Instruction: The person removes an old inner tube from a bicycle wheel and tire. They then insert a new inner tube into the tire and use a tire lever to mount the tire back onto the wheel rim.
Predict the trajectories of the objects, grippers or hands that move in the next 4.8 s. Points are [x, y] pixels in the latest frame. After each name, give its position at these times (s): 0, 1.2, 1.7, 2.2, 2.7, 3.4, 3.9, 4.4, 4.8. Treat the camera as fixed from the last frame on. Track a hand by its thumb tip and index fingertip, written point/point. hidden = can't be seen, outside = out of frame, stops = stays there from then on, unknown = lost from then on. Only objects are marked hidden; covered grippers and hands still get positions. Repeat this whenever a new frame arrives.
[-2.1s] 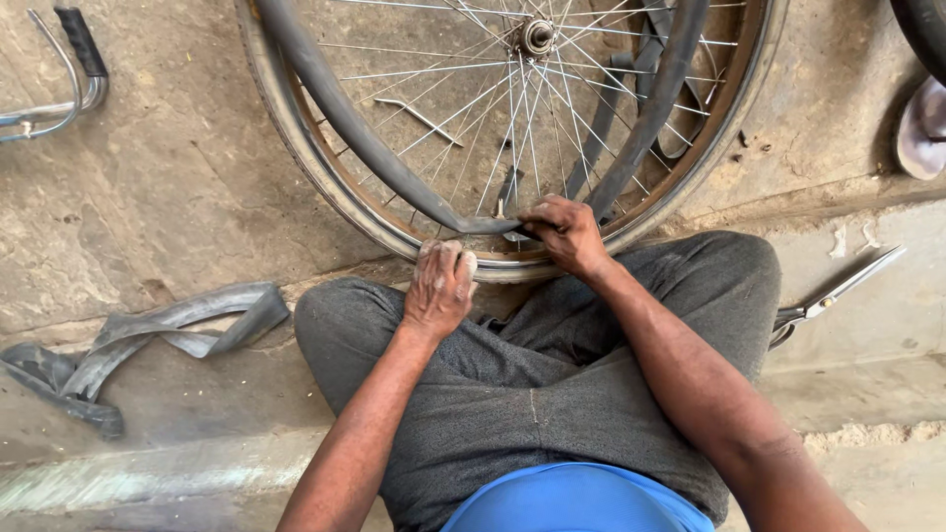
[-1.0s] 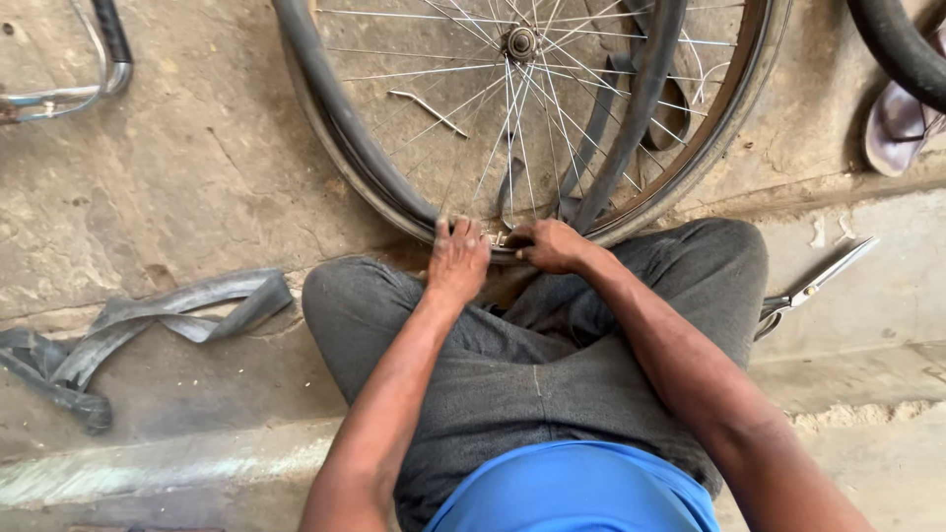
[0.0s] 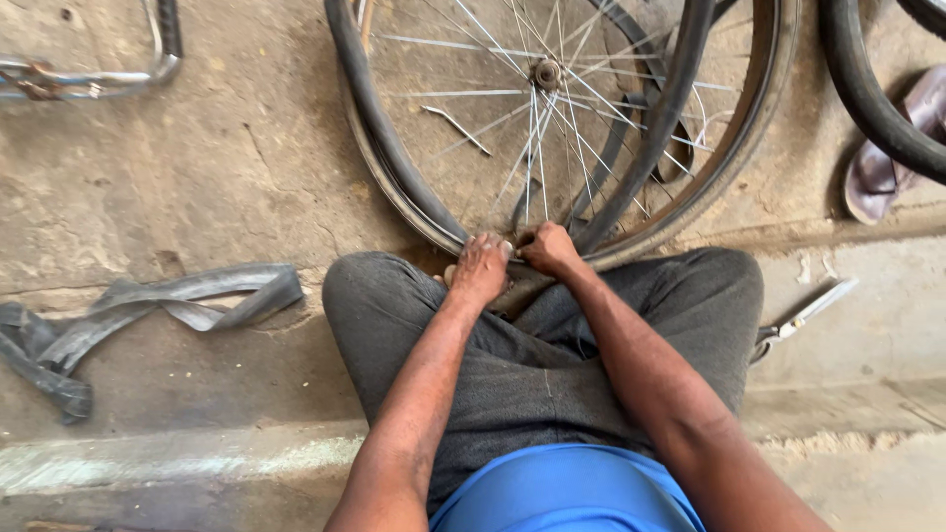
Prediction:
spoked bicycle wheel with worn tire: [550, 77] [555, 83] [566, 104] [566, 110] [563, 114] [562, 111] [558, 107] [554, 105] [550, 92]
dark gray inner tube: [517, 254] [516, 258] [539, 299] [542, 302] [542, 305] [538, 301] [538, 295] [539, 288] [508, 273]
left hand: [503, 255]/[503, 253] [513, 279]/[508, 262] [523, 308]/[522, 298] [518, 307]/[517, 307] [526, 313]/[523, 314] [521, 316]/[521, 313] [516, 310]/[518, 294] [524, 299]/[525, 282] [529, 303]/[530, 277]
right hand: [519, 252]/[518, 244] [516, 252]/[525, 246] [562, 323]/[555, 303] [555, 326]/[557, 311] [556, 336]/[556, 319] [550, 329]/[551, 317] [549, 326]/[550, 312] [552, 291]/[561, 283] [458, 246]/[456, 228]

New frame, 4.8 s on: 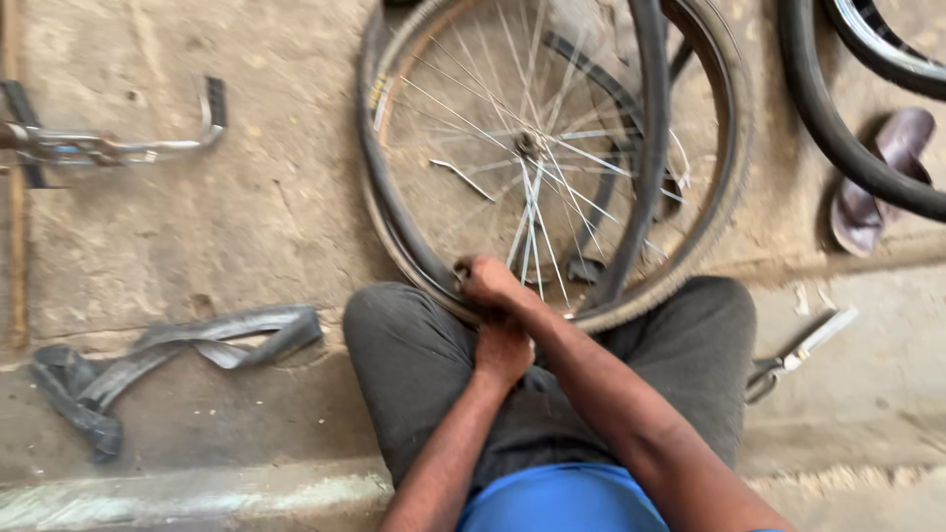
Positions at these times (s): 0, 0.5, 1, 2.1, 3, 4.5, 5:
spoked bicycle wheel with worn tire: [535, 148] [540, 150] [568, 138] [566, 115] [586, 110] [572, 77] [574, 60]
dark gray inner tube: [510, 307] [522, 314] [552, 277] [601, 259] [667, 242] [690, 150] [737, 127]
left hand: [531, 336]/[530, 311] [541, 335]/[539, 313] [499, 307]/[502, 285] [515, 280]/[513, 278] [532, 278]/[540, 254] [514, 261]/[508, 238] [497, 240]/[503, 228]
right hand: [462, 285]/[460, 269] [449, 299]/[441, 285] [513, 272]/[506, 259] [543, 296]/[542, 285] [600, 307]/[570, 260] [517, 265]/[522, 248] [580, 272]/[559, 241]

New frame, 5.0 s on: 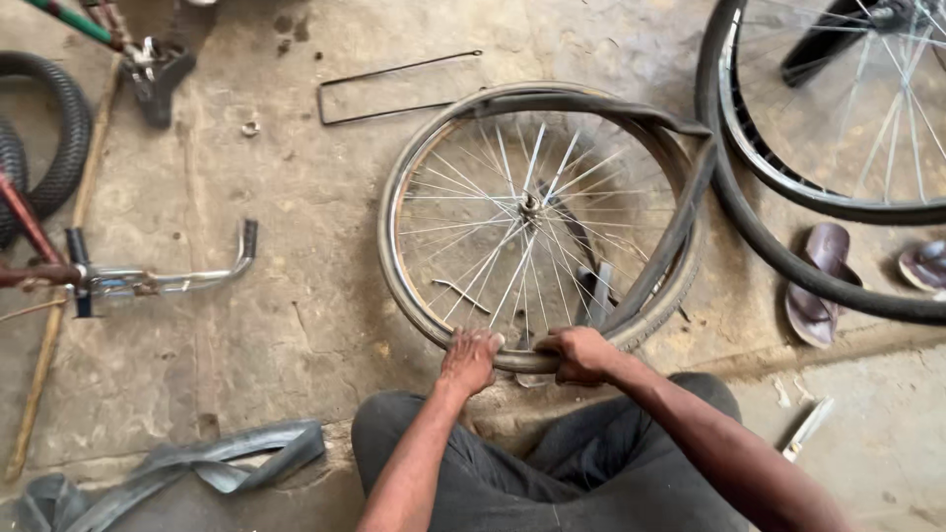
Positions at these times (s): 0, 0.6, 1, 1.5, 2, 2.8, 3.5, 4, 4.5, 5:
dark gray inner tube: [665, 259] [688, 250] [690, 249] [692, 258] [678, 272] [655, 265] [660, 273] [651, 281] [648, 299] [643, 313]
left hand: [487, 364]/[492, 352] [488, 370]/[489, 337] [498, 352]/[498, 347] [493, 381]/[484, 351] [486, 346]/[492, 341] [452, 346]/[462, 342] [450, 342]/[461, 339] [466, 371]/[472, 356] [483, 363]/[492, 344] [481, 371]/[482, 362]
right hand: [561, 383]/[539, 356] [569, 380]/[542, 355] [543, 375]/[537, 367] [563, 378]/[541, 354] [559, 374]/[536, 341] [536, 377]/[528, 347] [538, 355]/[520, 354] [518, 373]/[508, 354] [527, 361]/[517, 353] [526, 366]/[511, 355]

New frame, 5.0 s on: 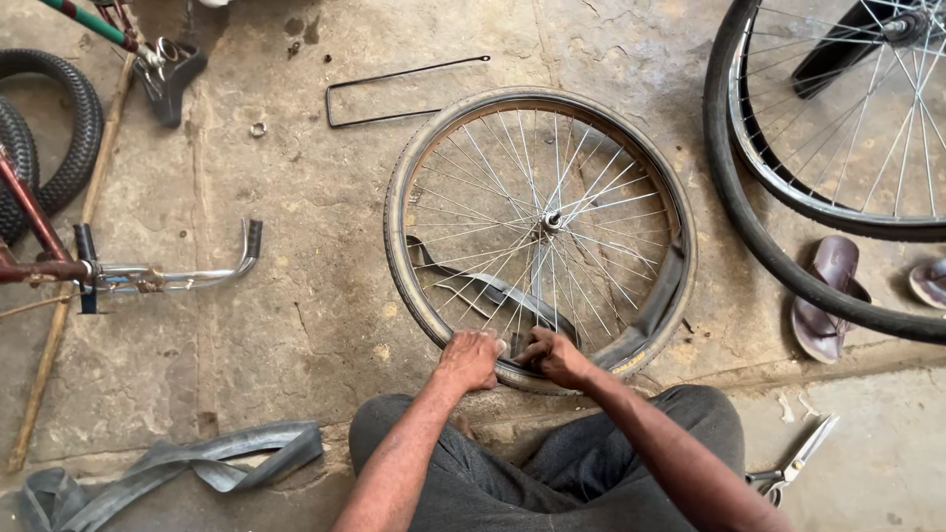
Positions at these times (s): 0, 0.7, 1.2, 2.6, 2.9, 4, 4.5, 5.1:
dark gray inner tube: [650, 313] [644, 326] [618, 340] [611, 367] [602, 375] [530, 386] [521, 381] [547, 389]
left hand: [486, 367]/[487, 358] [474, 363]/[479, 360] [477, 372]/[488, 354] [495, 389]/[479, 356] [505, 380]/[507, 379] [499, 376]/[504, 376] [495, 383]/[494, 373] [512, 400]/[517, 394]
right hand: [531, 363]/[516, 351] [516, 383]/[503, 377] [547, 380]/[528, 363] [558, 407]/[531, 376] [554, 408]/[534, 378] [550, 410]/[543, 391] [540, 393]/[534, 384] [564, 397]/[560, 387]

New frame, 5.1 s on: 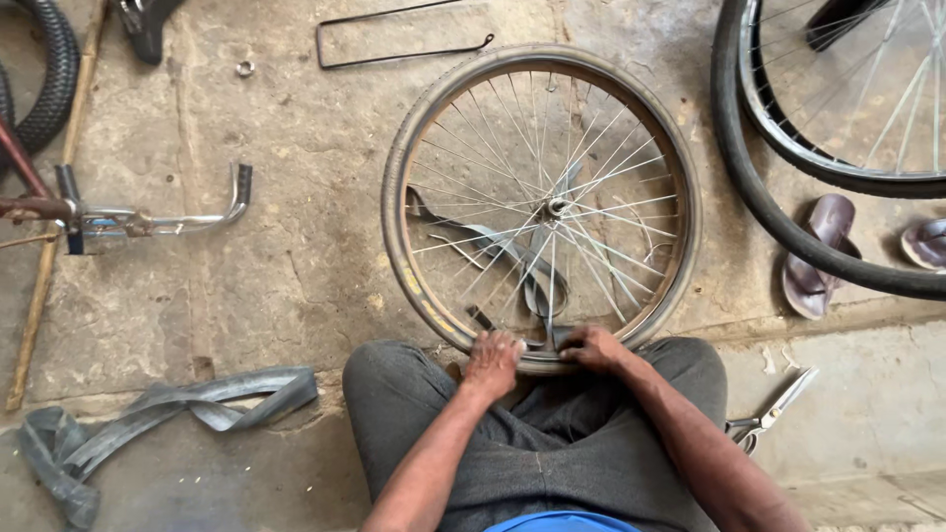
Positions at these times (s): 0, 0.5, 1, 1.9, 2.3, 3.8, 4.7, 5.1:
spoked bicycle wheel with worn tire: [547, 208] [546, 215] [548, 216] [547, 223] [549, 220] [558, 186] [561, 196] [571, 194]
left hand: [510, 359]/[515, 352] [486, 349]/[487, 352] [531, 373]/[531, 363] [418, 278]/[422, 279] [416, 280]/[428, 282] [448, 243]/[419, 262] [441, 256]/[430, 259] [482, 301]/[473, 303]
right hand: [561, 357]/[557, 347] [540, 377]/[524, 365] [549, 367]/[547, 359] [544, 364]/[540, 355] [531, 379]/[539, 369] [494, 312]/[499, 301] [472, 293]/[476, 282] [489, 324]/[486, 313]

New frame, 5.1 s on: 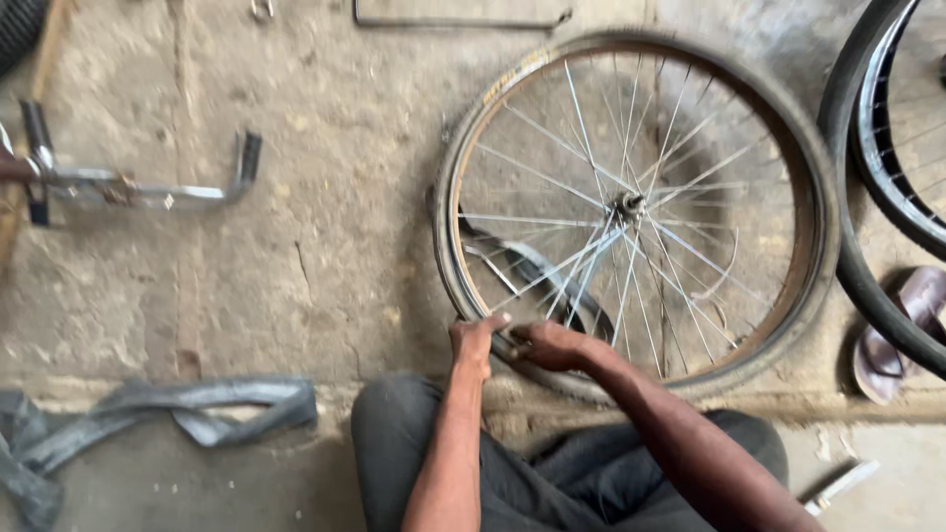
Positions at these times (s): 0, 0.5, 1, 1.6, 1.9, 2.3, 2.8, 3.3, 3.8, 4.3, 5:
metal tire lever: [492, 269] [492, 269] [492, 269] [492, 269] [492, 269] [492, 269] [492, 269] [492, 269] [492, 274] [404, 285] hidden
left hand: [506, 315]/[493, 312] [476, 234]/[461, 234] [508, 296]/[494, 290] [481, 241]/[452, 240] [503, 295]/[479, 297] [489, 294]/[490, 293] [505, 298]/[476, 303] [489, 293]/[492, 299] [501, 269]/[481, 276] [411, 283]/[406, 294] [472, 203]/[450, 211]
right hand: [514, 351]/[510, 333] [481, 289]/[482, 269] [506, 327]/[505, 293] [492, 341]/[491, 317] [523, 347]/[520, 329] [492, 326]/[485, 305] [517, 339]/[523, 326] [507, 333]/[504, 314] [518, 336]/[519, 321] [525, 336]/[527, 314] [571, 362]/[571, 347]

